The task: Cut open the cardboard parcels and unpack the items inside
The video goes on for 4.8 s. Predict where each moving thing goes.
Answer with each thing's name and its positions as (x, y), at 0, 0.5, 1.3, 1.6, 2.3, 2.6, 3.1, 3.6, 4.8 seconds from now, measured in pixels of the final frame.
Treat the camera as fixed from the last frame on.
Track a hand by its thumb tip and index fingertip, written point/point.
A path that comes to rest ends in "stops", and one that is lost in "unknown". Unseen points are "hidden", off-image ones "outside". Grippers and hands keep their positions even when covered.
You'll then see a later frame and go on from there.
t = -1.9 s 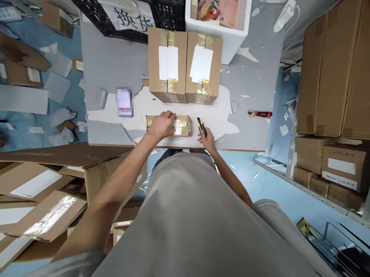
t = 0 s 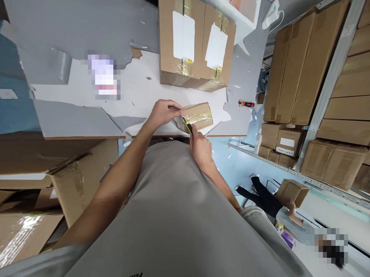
yellow and black utility knife: (188, 127) (188, 131) (208, 131) (208, 119) (206, 119) (206, 120) (205, 121) (208, 122) (206, 118)
left hand: (188, 113)/(182, 110) (182, 114)/(182, 111) (180, 119)/(177, 109) (181, 124)/(179, 107) (175, 123)/(175, 109) (179, 129)/(177, 116) (178, 131)/(178, 110) (180, 129)/(172, 116) (205, 123)/(208, 113)
right hand: (192, 136)/(192, 125) (194, 139)/(190, 133) (208, 134)/(204, 123) (211, 123)/(208, 115) (208, 123)/(204, 116) (208, 124)/(204, 116) (208, 124)/(204, 116) (210, 126)/(207, 118) (207, 126)/(210, 114)

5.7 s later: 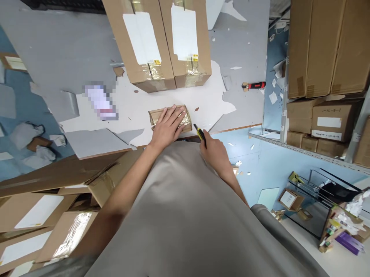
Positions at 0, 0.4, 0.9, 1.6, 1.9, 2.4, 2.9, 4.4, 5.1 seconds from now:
small taped cardboard parcel: (170, 119) (158, 123) (165, 124) (169, 124) (169, 124) (170, 125) (168, 125) (175, 115) (175, 115)
yellow and black utility knife: (200, 134) (194, 115) (192, 115) (160, 132) (157, 131) (194, 120) (197, 117) (193, 114) (166, 125)
left hand: (184, 126)/(187, 112) (156, 133)/(155, 118) (150, 132)/(146, 126) (156, 135)/(152, 127) (156, 136)/(152, 126) (155, 132)/(150, 126) (153, 132)/(147, 126) (163, 110)/(160, 105) (165, 110)/(162, 107)
right hand: (202, 140)/(202, 130) (191, 112)/(190, 112) (192, 118)/(189, 117) (165, 132)/(161, 128) (166, 132)/(160, 129) (204, 120)/(198, 118) (204, 118)/(198, 117) (193, 117)/(191, 109) (167, 131)/(171, 122)

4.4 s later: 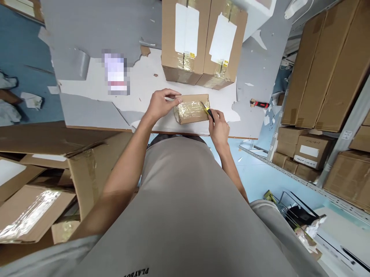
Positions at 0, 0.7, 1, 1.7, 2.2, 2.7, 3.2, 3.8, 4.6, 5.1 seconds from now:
yellow and black utility knife: (209, 112) (181, 115) (180, 117) (181, 125) (214, 120) (213, 116) (210, 113) (211, 117) (213, 123) (212, 119)
left hand: (182, 101)/(179, 95) (185, 100)/(181, 98) (185, 101)/(181, 99) (182, 102)/(180, 99) (187, 101)/(183, 91) (209, 114)/(209, 102) (209, 114)/(209, 103) (207, 110)/(207, 100) (204, 114)/(204, 104) (204, 114)/(204, 104)
right hand: (210, 115)/(208, 108) (182, 120)/(186, 114) (183, 123)/(183, 119) (186, 132)/(183, 129) (213, 125)/(213, 117) (214, 121)/(212, 111) (210, 117)/(210, 108) unknown

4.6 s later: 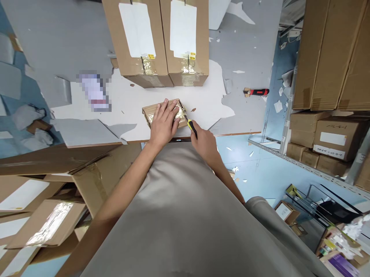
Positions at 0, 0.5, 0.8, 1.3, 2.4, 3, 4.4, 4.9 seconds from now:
small taped cardboard parcel: (165, 115) (165, 114) (164, 114) (164, 114) (144, 123) (168, 114) (173, 118) (172, 118)
yellow and black utility knife: (191, 127) (189, 123) (188, 123) (195, 121) (214, 113) stops
left hand: (180, 118)/(181, 107) (180, 119)/(181, 107) (180, 118)/(181, 108) (178, 119)/(180, 107) (118, 131)/(118, 119) (148, 124)/(150, 117) (158, 138)/(166, 123) (160, 124)/(166, 117)
right hand: (193, 131)/(192, 120) (192, 132)/(191, 116) (193, 133)/(191, 116) (197, 126)/(198, 114) (172, 111)/(167, 114) (188, 113)/(188, 110) (193, 115)/(190, 103) (194, 114)/(191, 104)

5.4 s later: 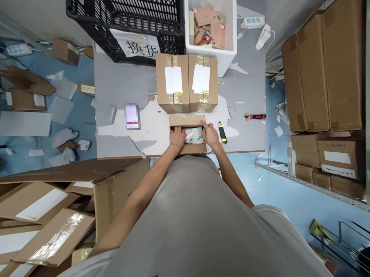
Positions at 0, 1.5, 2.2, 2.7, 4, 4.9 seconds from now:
green and pink product box: (190, 134) (178, 92) (156, 70) (139, 76) (150, 48) outside
left hand: (181, 135)/(183, 132) (171, 119)/(164, 91) (149, 110)/(144, 93) (141, 112)/(114, 93) (154, 64)/(130, 35) (165, 12)/(152, 2)
right hand: (205, 130)/(201, 121) (188, 54)/(186, 25) (164, 14)/(164, 8) (138, 13)/(156, 29) (140, 75)/(158, 71) (159, 39)/(162, 35)

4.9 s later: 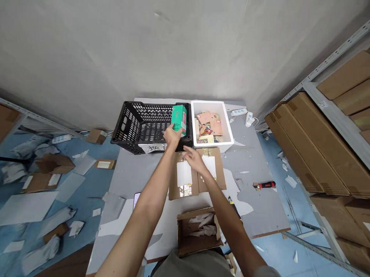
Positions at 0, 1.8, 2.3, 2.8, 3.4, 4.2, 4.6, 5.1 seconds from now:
small taped cardboard parcel: (198, 232) outside outside hidden hidden hidden hidden hidden
green and pink product box: (179, 120) hidden hidden hidden hidden (183, 127) stops
right hand: (179, 152)/(180, 145) outside unknown

